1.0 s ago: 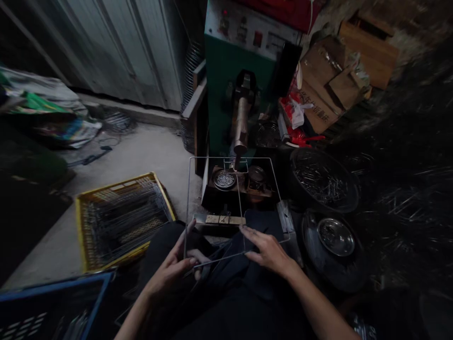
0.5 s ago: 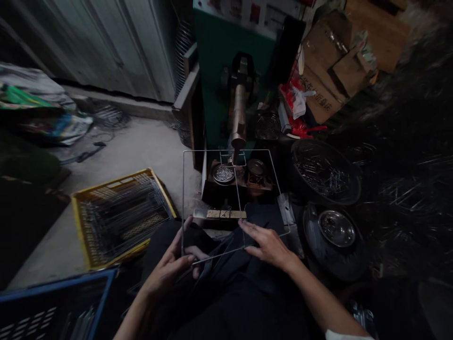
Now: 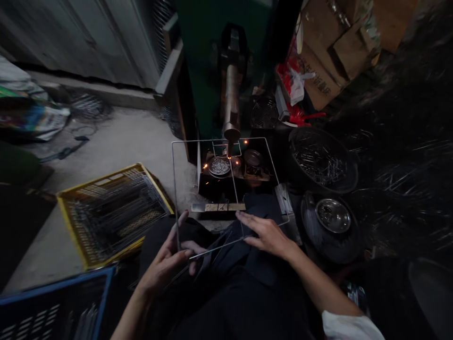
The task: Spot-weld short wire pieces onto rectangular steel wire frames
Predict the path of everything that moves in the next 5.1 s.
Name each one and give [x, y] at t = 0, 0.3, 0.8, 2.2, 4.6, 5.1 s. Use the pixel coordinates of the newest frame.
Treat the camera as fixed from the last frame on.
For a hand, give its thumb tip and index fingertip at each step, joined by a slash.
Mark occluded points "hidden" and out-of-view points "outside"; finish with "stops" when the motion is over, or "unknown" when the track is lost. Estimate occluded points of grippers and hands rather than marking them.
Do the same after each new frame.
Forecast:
rectangular steel wire frame: [226, 191] [223, 173] [218, 132] [215, 135] hidden [221, 188]
straight wire crosspiece: [236, 196] [232, 181] [222, 136] [220, 141] hidden hidden
left hand: [193, 250]/[184, 216] [191, 225]/[181, 193] [186, 172]/[178, 145] [181, 178]/[173, 150] unknown
right hand: [247, 241]/[236, 214] [240, 216]/[235, 192] [238, 167]/[237, 152] [260, 161]/[260, 165] [328, 212]/[328, 212] [283, 186]/[275, 181]

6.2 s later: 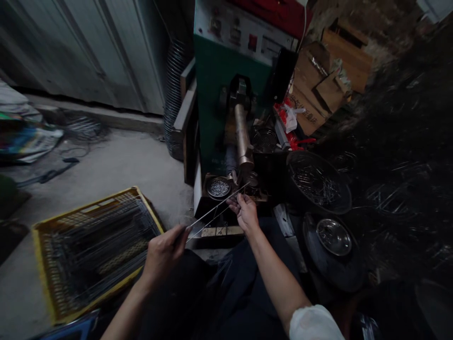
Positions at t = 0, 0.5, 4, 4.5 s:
rectangular steel wire frame: [216, 210] [215, 207] [240, 211] [236, 195]
short metal pin: hidden hidden [281, 211] [230, 208]
left hand: [190, 231]/[189, 237] [188, 230]/[189, 231] [219, 222]/[214, 231] [217, 217]/[217, 227]
right hand: [238, 192]/[238, 196] [237, 189]/[237, 193] [282, 212]/[282, 215] [232, 202]/[232, 206]

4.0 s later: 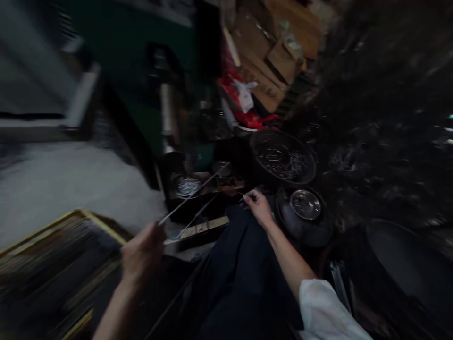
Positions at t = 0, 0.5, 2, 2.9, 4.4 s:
rectangular steel wire frame: [193, 208] [184, 192] [188, 176] [198, 169] hidden
short metal pin: [242, 195] [174, 208] [180, 191] [190, 183] hidden
left hand: [164, 228]/[161, 238] [163, 223]/[166, 232] [171, 203]/[176, 210] [175, 190]/[178, 197] outside
right hand: [242, 197]/[244, 199] [173, 202]/[179, 205] [179, 188]/[188, 189] [188, 179]/[193, 185] [225, 224]/[232, 222]

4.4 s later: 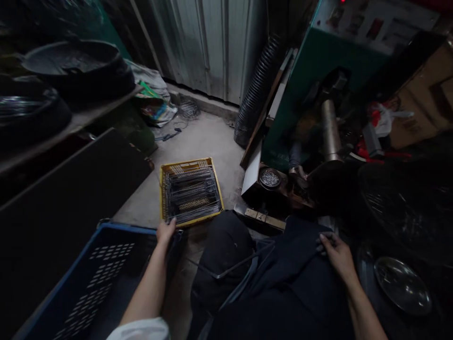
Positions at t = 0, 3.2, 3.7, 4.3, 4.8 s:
U-shaped wire piece: hidden [399, 238] [353, 278] [347, 297] [311, 221]
right hand: [320, 235]/[320, 236] [404, 243]/[406, 248] [360, 278]/[359, 266] [340, 280]/[346, 282] [322, 214]/[321, 218]

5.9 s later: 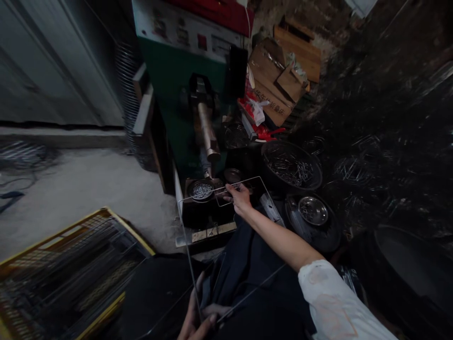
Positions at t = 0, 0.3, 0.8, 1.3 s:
rectangular steel wire frame: [232, 244] [229, 238] [230, 234] [229, 232]
U-shaped wire piece: [224, 196] [221, 194] [220, 188] [222, 187]
left hand: [208, 308]/[201, 276] [207, 307]/[199, 275] [207, 302]/[196, 271] [209, 296]/[201, 264]
right hand: [226, 183]/[231, 186] [223, 180]/[229, 182] [223, 175]/[229, 179] [224, 174]/[230, 176]

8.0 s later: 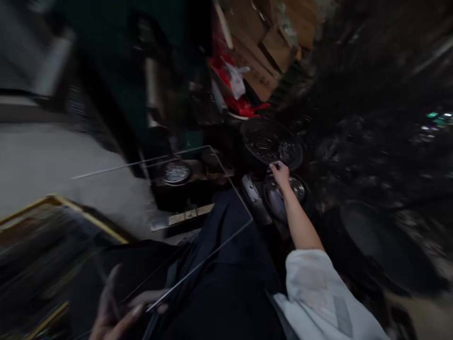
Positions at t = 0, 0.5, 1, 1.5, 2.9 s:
U-shaped wire piece: hidden hidden [186, 157] [174, 161] [170, 151]
straight wire crosspiece: hidden hidden hidden [216, 206] [194, 195]
right hand: [271, 168]/[270, 168] [277, 204]/[281, 202] [282, 205]/[280, 202] [236, 240]/[222, 216] [217, 232]/[197, 216]

